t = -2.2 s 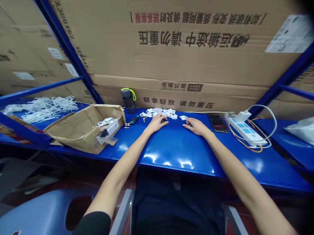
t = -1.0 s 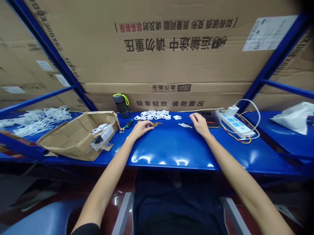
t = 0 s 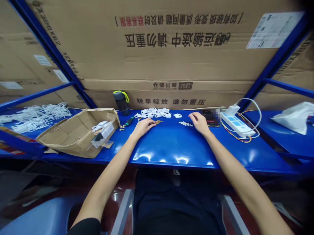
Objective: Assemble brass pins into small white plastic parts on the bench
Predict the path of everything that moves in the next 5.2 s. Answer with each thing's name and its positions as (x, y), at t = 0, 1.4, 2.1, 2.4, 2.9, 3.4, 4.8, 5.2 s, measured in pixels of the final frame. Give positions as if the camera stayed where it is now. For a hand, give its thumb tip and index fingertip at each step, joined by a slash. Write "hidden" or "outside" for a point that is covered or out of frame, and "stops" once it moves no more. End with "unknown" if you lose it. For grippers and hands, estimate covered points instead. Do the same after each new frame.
brass pin: hidden (165, 131) (168, 131) (173, 127) (172, 127) (172, 128) (170, 125) (170, 125)
left hand: (156, 124)/(156, 124) (164, 130)/(164, 131) (168, 132)/(167, 131) (172, 128)/(171, 127) (171, 128)/(170, 128) (172, 129)/(171, 128) (169, 125)/(169, 125) (168, 125)/(168, 125)
right hand: (190, 115)/(188, 117) (170, 133)/(167, 131) (171, 131)/(171, 132) (175, 127)/(175, 128) (176, 126)/(176, 127) (174, 128)/(174, 129) (185, 125)/(185, 125) (184, 125)/(183, 125)

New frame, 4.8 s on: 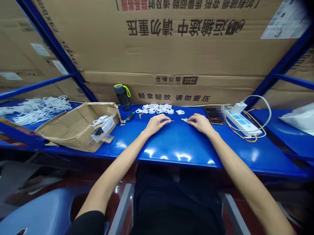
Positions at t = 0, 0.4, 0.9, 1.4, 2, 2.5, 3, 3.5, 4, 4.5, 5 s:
small white plastic part: hidden hidden (185, 123) (181, 118) (177, 120) (177, 121) (176, 122) (176, 121) (175, 122) stops
right hand: (188, 121)/(187, 122) (186, 122)/(185, 122) (185, 124)/(185, 125) (181, 119)/(181, 119) (178, 121)/(178, 121) (178, 121)/(178, 120) (177, 122)/(177, 121) (175, 123)/(176, 122) (175, 123)/(176, 124) (175, 122)/(174, 123) (174, 124)/(173, 126)

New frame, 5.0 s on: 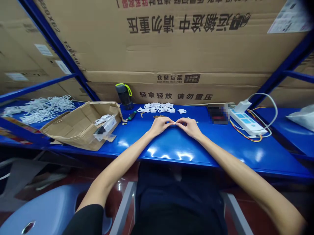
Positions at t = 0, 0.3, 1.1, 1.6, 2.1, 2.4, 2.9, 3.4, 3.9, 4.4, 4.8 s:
brass pin: (175, 123) (174, 123) (171, 126) (161, 125) (164, 126) stops
small white plastic part: (175, 123) (175, 123) (171, 126) (161, 125) (164, 126) stops
brass pin: hidden hidden hidden hidden hidden hidden hidden hidden hidden (163, 118) (171, 115)
left hand: (175, 124)/(175, 124) (174, 124)/(174, 124) (169, 126)/(169, 127) (160, 124)/(159, 124) (163, 126)/(162, 126) (163, 127)/(163, 126) (162, 126)/(161, 125) (159, 119)/(159, 119) (159, 118)/(159, 119) (162, 118)/(163, 119) (171, 115)/(170, 116)
right hand: (176, 123)/(175, 125) (175, 124)/(174, 126) (175, 127)/(174, 128) (178, 125)/(177, 126) (191, 117)/(189, 118) (191, 119)/(190, 119) (187, 120)/(187, 120) (188, 120)/(188, 120) (187, 121)/(186, 121) (186, 120)/(186, 122) (184, 117)/(184, 119)

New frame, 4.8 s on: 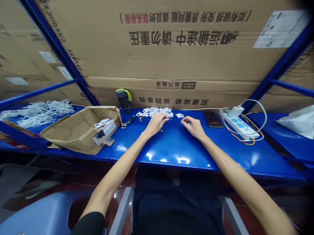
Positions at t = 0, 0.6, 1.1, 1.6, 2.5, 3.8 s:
brass pin: (170, 119) (177, 121) stops
left hand: (169, 119)/(169, 120) (175, 122)/(175, 123) (175, 122)/(175, 123) (175, 122)/(175, 123) (176, 122)/(177, 121) (176, 123)/(176, 123)

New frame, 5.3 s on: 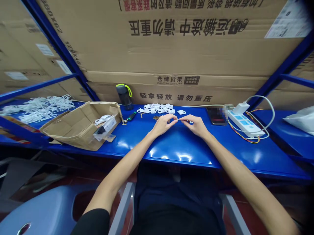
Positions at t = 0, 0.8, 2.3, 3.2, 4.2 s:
brass pin: (178, 119) (179, 119) (177, 120) (165, 123) (163, 126)
small white plastic part: (179, 119) (180, 120) (177, 121) (166, 123) (163, 126)
left hand: (178, 121)/(178, 121) (178, 121)/(178, 121) (176, 122)/(176, 121) (165, 123)/(167, 122) (162, 121)/(163, 123)
right hand: (182, 121)/(179, 121) (181, 121)/(181, 122) (178, 122)/(178, 123) (167, 125)/(166, 125) (166, 125)/(166, 126)

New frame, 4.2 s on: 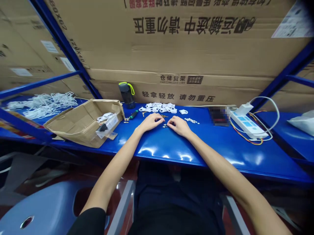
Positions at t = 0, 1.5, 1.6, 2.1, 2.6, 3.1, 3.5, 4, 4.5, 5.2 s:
brass pin: hidden hidden hidden hidden hidden hidden hidden (160, 114) (174, 109) (172, 112)
left hand: (164, 120)/(165, 122) (160, 120)/(158, 119) (159, 120)/(158, 120) (158, 119)/(158, 120) (159, 119)/(159, 119) (159, 119)/(160, 119) (159, 119)/(158, 120) (160, 114)/(160, 115) (174, 108)/(175, 107) (174, 111)/(173, 111)
right hand: (168, 124)/(168, 125) (185, 118)/(184, 118) (188, 119)/(188, 118) (189, 119)/(188, 119) (189, 119)/(187, 119) (190, 119)/(189, 120) (189, 119)/(189, 120) (187, 120)/(186, 121) (184, 121)/(183, 122) (179, 121)/(178, 121)

